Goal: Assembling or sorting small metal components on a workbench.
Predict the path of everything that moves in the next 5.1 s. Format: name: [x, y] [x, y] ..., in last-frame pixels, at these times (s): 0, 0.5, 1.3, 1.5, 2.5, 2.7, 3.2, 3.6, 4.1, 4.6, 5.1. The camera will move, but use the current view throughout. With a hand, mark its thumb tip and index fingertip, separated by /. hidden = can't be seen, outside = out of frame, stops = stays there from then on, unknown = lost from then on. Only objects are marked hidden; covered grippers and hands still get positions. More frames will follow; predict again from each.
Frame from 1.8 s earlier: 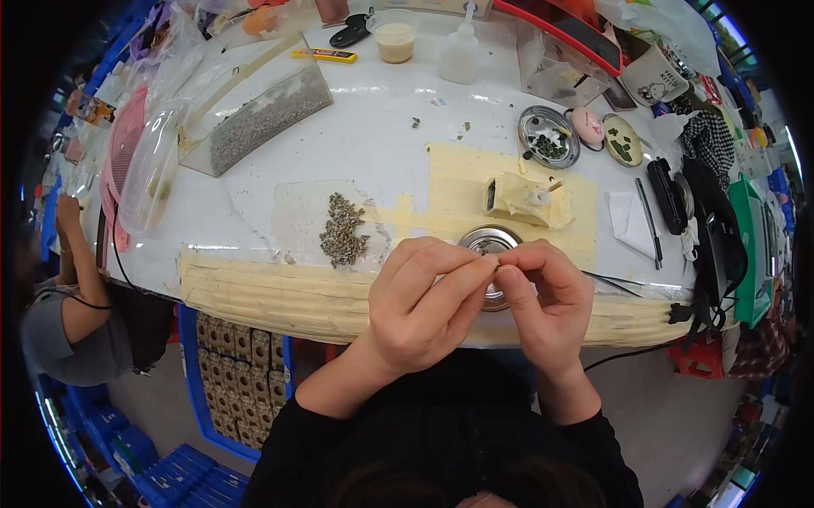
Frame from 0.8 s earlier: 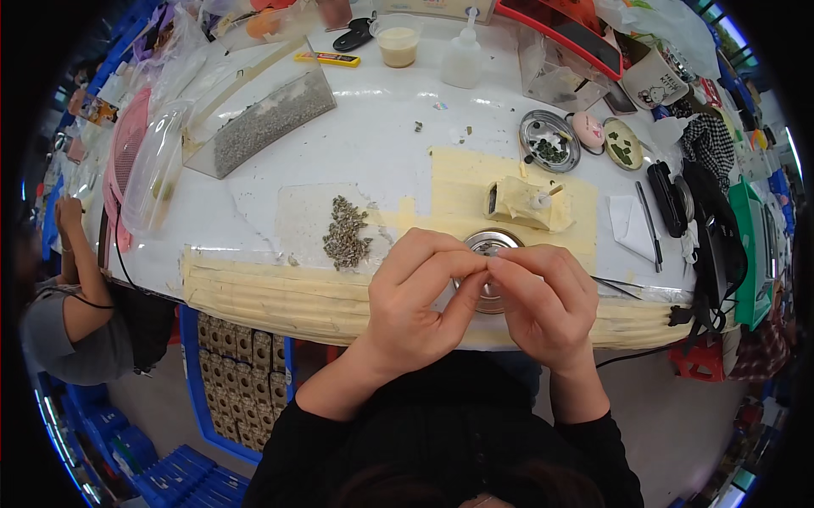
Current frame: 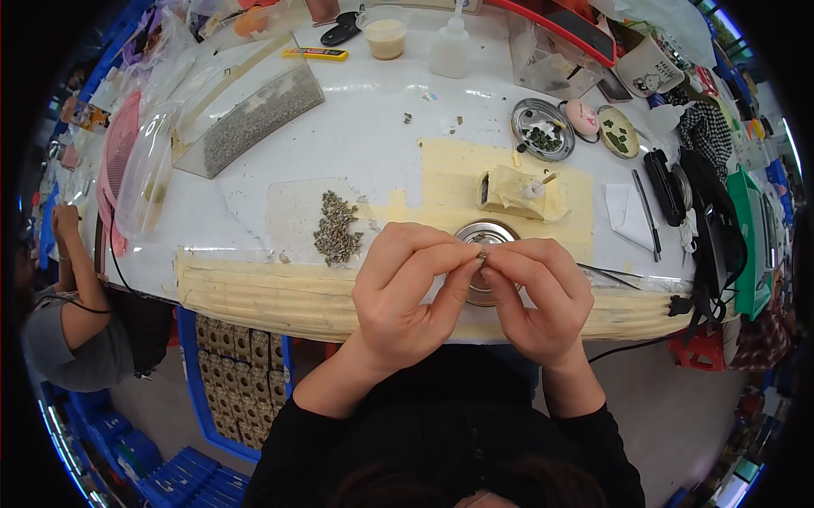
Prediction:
clear plastic cup of milky drink: [384, 37] [384, 37] [384, 37] [384, 37] [384, 37] [384, 37] [382, 45] [410, 144] [522, 493] outside [555, 491]
left hand: [468, 258]/[470, 247] [470, 260]/[476, 249] [474, 253]/[482, 240] [468, 251]/[477, 235] [389, 120]/[341, 74] [413, 68]/[345, 40] [414, 48]/[374, 28] [426, 215]/[414, 96] outside/[570, 485] outside outside
right hand: [489, 263]/[492, 245] [487, 271]/[488, 252] [533, 250]/[536, 233] [535, 254]/[537, 238] [530, 256]/[530, 246] [531, 255]/[532, 242] [526, 259]/[526, 249] [524, 260]/[525, 250] [532, 254]/[531, 243] stops

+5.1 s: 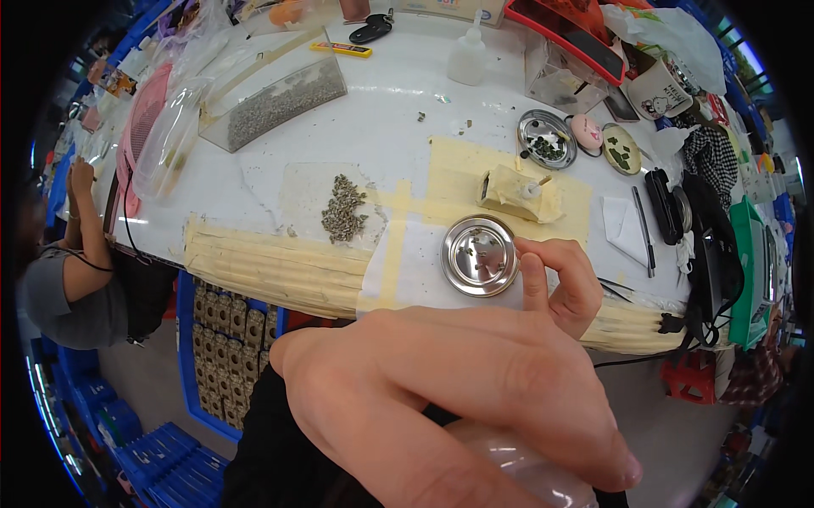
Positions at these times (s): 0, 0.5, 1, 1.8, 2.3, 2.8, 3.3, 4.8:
clear plastic cup of milky drink: [528, 470] [493, 483] [389, 461] [463, 399] [467, 446] [519, 460] [548, 442] [489, 459]
left hand: outside/[563, 493] [506, 504]/[556, 463] outside/[438, 468] [394, 476]/[498, 350] outside/[519, 402] outside/[561, 446] outside/[550, 493] outside/[540, 421]

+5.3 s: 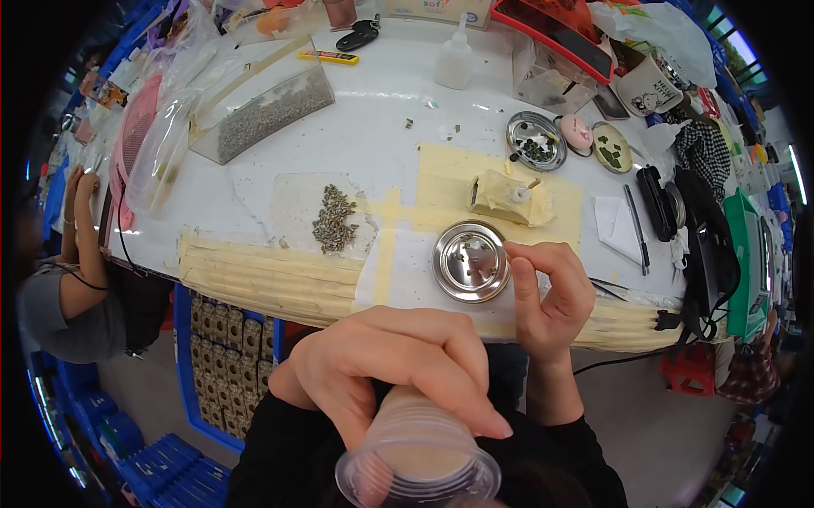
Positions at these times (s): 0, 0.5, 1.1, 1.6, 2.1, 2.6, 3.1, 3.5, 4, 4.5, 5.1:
clear plastic cup of milky drink: [417, 455] [276, 373] [243, 301] [306, 414] [324, 422] [479, 446] [493, 424] [507, 444] [514, 458] [464, 457] [430, 458]
left hand: [393, 501]/[474, 425] [306, 412]/[296, 339] [281, 360]/[244, 226] [298, 453]/[340, 380] [302, 455]/[356, 382] [437, 473]/[472, 394] outside/[633, 446] [502, 487]/outside [499, 505]/outside outside/[478, 407] [371, 498]/[457, 406]

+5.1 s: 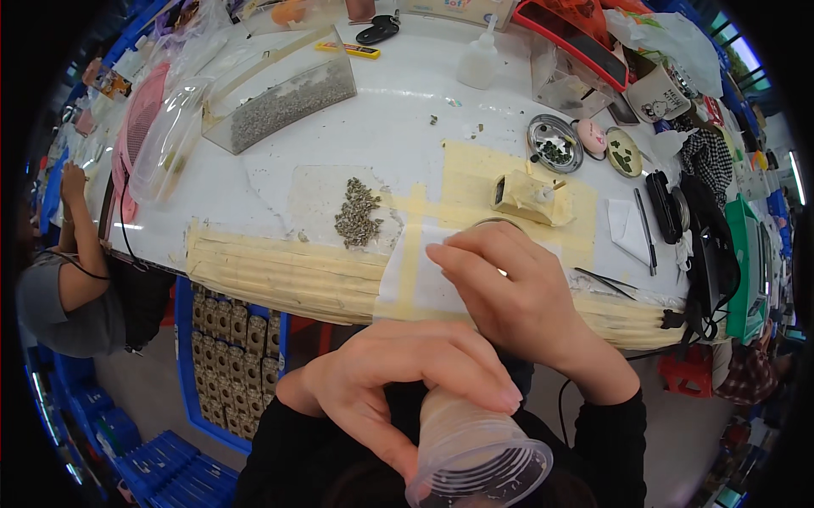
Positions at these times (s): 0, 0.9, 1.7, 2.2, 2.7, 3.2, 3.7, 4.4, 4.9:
clear plastic cup of milky drink: [474, 452] [436, 446] [480, 440] [545, 438] [579, 410] [583, 427] [587, 428] [534, 437] [520, 438]
left hand: [413, 497]/[500, 398] [371, 487]/[467, 386] [423, 496]/[489, 366] [558, 415]/[526, 403] [572, 468]/[556, 465] [580, 471]/[570, 469] [590, 463]/[579, 452] outside/[544, 378] outside/[533, 378]
right hand: [458, 272]/[441, 248] [440, 232]/[433, 221] [438, 244]/[436, 233] [464, 271]/[477, 251] [474, 267]/[484, 251] [470, 267]/[481, 251] [469, 266]/[479, 251] [463, 263]/[475, 249] [454, 263]/[466, 249]

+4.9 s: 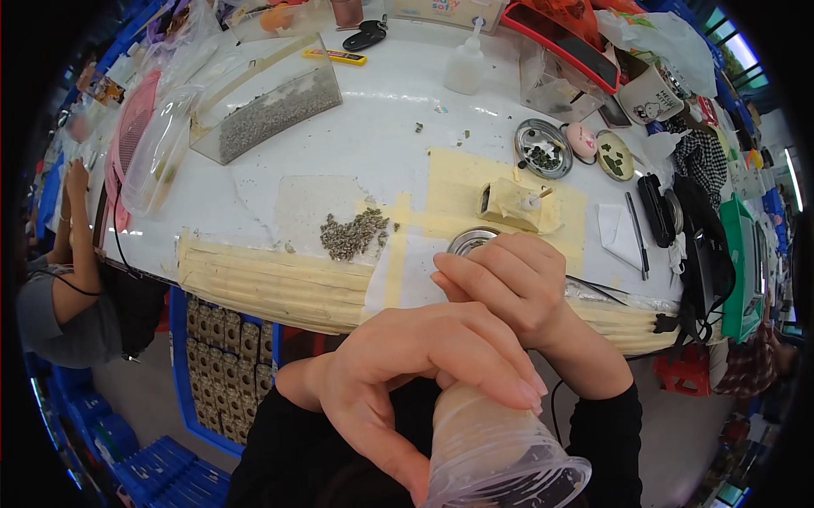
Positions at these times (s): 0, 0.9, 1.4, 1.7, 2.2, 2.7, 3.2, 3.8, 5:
clear plastic cup of milky drink: [497, 455] [491, 462] [493, 456] [509, 466] [546, 479] [552, 478] [523, 470] [522, 460] [559, 431]
left hand: outside/[511, 396] outside/[513, 406] outside/[507, 416] [485, 490]/[473, 420] outside outside [503, 474]/[521, 397] [464, 502]/[535, 401] [558, 426]/[461, 331]
right hand: [439, 273]/[451, 261] [411, 263]/[405, 245] [405, 267]/[409, 262] [408, 267]/[412, 264] [406, 265]/[410, 264] [405, 265]/[409, 266] [408, 267]/[414, 265] [433, 285]/[429, 268] [428, 302]/[435, 293]

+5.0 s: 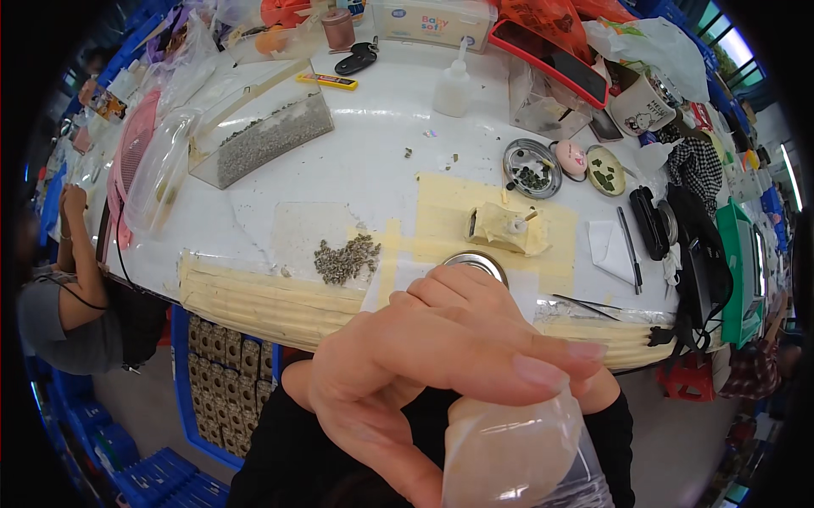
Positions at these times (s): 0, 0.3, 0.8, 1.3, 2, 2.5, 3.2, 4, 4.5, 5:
clear plastic cup of milky drink: [519, 452] [522, 459] outside outside [518, 470] [472, 382] [466, 392] [460, 413] [473, 410] [497, 489]
left hand: [524, 446]/[425, 362] [518, 442]/[412, 354] [413, 477]/[434, 465] outside [480, 467]/[475, 363] [395, 465]/[480, 322] [391, 465]/[477, 316] [342, 473]/[481, 344] [352, 478]/[498, 347] [492, 483]/[456, 405]
right hand: [417, 324]/[423, 316] [414, 321]/[418, 314] [416, 318]/[417, 311] [416, 316]/[417, 310] [416, 323]/[419, 313] [412, 327]/[401, 293] [411, 319]/[417, 306] [418, 322]/[416, 305] [413, 322]/[415, 306] [407, 318]/[408, 312]

